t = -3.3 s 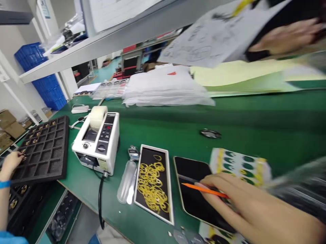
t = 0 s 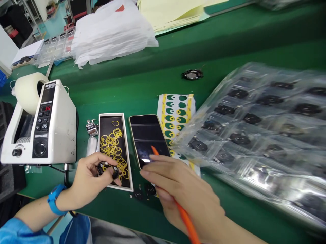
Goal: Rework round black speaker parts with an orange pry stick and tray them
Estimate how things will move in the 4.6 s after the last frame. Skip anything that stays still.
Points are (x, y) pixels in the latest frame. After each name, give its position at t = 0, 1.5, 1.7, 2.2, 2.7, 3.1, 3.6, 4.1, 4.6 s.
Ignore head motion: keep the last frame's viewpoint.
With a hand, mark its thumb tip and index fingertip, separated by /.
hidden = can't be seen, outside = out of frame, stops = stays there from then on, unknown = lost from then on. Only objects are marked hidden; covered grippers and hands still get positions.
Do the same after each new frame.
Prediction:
orange pry stick: (177, 202) (151, 177) (198, 177) hidden (279, 208) (144, 179) (164, 213) (173, 163) (159, 167)
round black speaker housing: (107, 170) (95, 144) (94, 147) (96, 149) (112, 160) (113, 161) (121, 177) (122, 168) (123, 167)
small black cover with gray disc: hidden hidden hidden outside (231, 189) (124, 174) (125, 183) (130, 168) (126, 168)
left hand: (115, 171)/(117, 167) (99, 152)/(95, 134) (100, 153)/(94, 135) (101, 156)/(95, 137) (122, 179)/(128, 169) (119, 171)/(118, 184) (124, 183)/(118, 193) (121, 178)/(127, 152) (119, 177)/(129, 153)
right hand: (157, 182)/(135, 175) (140, 161)/(137, 169) (184, 155)/(172, 156) outside unknown

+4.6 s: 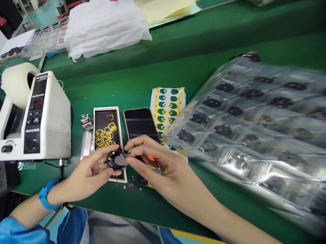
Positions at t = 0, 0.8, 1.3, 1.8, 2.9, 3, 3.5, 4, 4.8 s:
orange pry stick: (151, 158) (144, 158) (133, 160) (129, 164) (163, 206) (152, 206) (139, 177) (137, 178) (140, 189)
round black speaker housing: (117, 160) (117, 161) (115, 161) (113, 160) (104, 160) (108, 160) (112, 162) (111, 163) (104, 167)
small black cover with gray disc: (120, 161) (118, 161) (116, 161) (113, 159) hidden hidden hidden hidden hidden
left hand: (113, 169)/(122, 146) (114, 171)/(124, 148) (117, 165)/(121, 152) (123, 162)/(119, 152) (112, 159)/(106, 158) (118, 161)/(106, 156) (122, 165)/(120, 151) (112, 164)/(119, 155) (114, 169)/(106, 167)
right hand: (128, 154)/(128, 165) (124, 156)/(124, 168) (125, 156)/(122, 165) (127, 156)/(123, 162) (125, 186)/(117, 187) (126, 183)/(115, 186) (122, 161)/(118, 158) (121, 163)/(117, 160) (119, 166)/(120, 179)

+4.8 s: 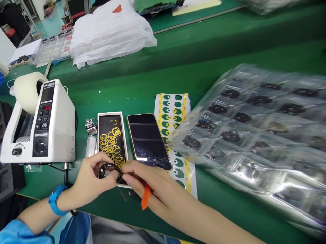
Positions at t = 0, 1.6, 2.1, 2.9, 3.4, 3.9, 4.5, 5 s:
orange pry stick: (146, 195) (149, 178) (151, 172) (154, 164) (154, 164) (157, 161) (160, 159) (151, 168)
round black speaker housing: (110, 172) (119, 174) (122, 175) (127, 175) (127, 167) (126, 165) (128, 165) (123, 181)
piece of clear tape: hidden (31, 170) (33, 171) (123, 186) (126, 169) (125, 168) (128, 167) hidden
left hand: (119, 174)/(111, 171) (111, 171)/(127, 167) (29, 175)/(48, 170) (115, 168)/(104, 184) (120, 164)/(113, 177) (119, 163)/(115, 174) (109, 155)/(110, 159) (143, 193)/(140, 167)
right hand: (124, 171)/(126, 184) (132, 156)/(132, 178) unknown

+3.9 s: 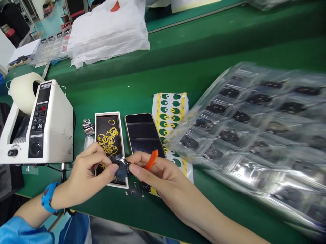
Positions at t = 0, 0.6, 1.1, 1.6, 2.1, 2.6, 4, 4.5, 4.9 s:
orange pry stick: (151, 161) (155, 160) (145, 169) (143, 177) (147, 71) (172, 177) (166, 225) (133, 190) (113, 168)
round black speaker housing: (119, 166) (121, 166) (115, 182) (119, 193) (139, 79) (143, 90) stops
thin gray film disc: (134, 190) (134, 190) (134, 190) (134, 190) (134, 190) (139, 185) hidden hidden hidden
thin black film disc: (146, 186) (146, 186) (146, 186) (146, 186) (146, 186) hidden (137, 207) hidden hidden
left hand: (115, 164)/(111, 175) (105, 155)/(105, 160) (137, 194)/(135, 167) (136, 190)/(131, 166) (120, 213)/(130, 209) (147, 230)/(143, 206) (108, 220)/(112, 207) (80, 199)/(88, 195) (80, 183)/(84, 171)
right hand: (127, 163)/(128, 175) (129, 162)/(130, 172) (126, 176)/(127, 184) (132, 184)/(130, 183) (138, 77)/(136, 79) (157, 164)/(154, 171) (141, 215)/(129, 197) unknown

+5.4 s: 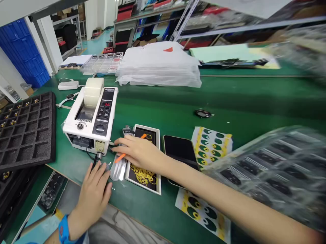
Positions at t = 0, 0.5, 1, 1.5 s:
orange pry stick: (130, 148) (129, 150) (120, 148) (115, 144)
left hand: (108, 182)/(112, 172) (114, 180)/(114, 165) (114, 168)/(115, 167) (116, 162)/(114, 160)
right hand: (123, 149)/(114, 151) (121, 148)/(116, 147) (121, 142)/(121, 146) (114, 143)/(117, 142)

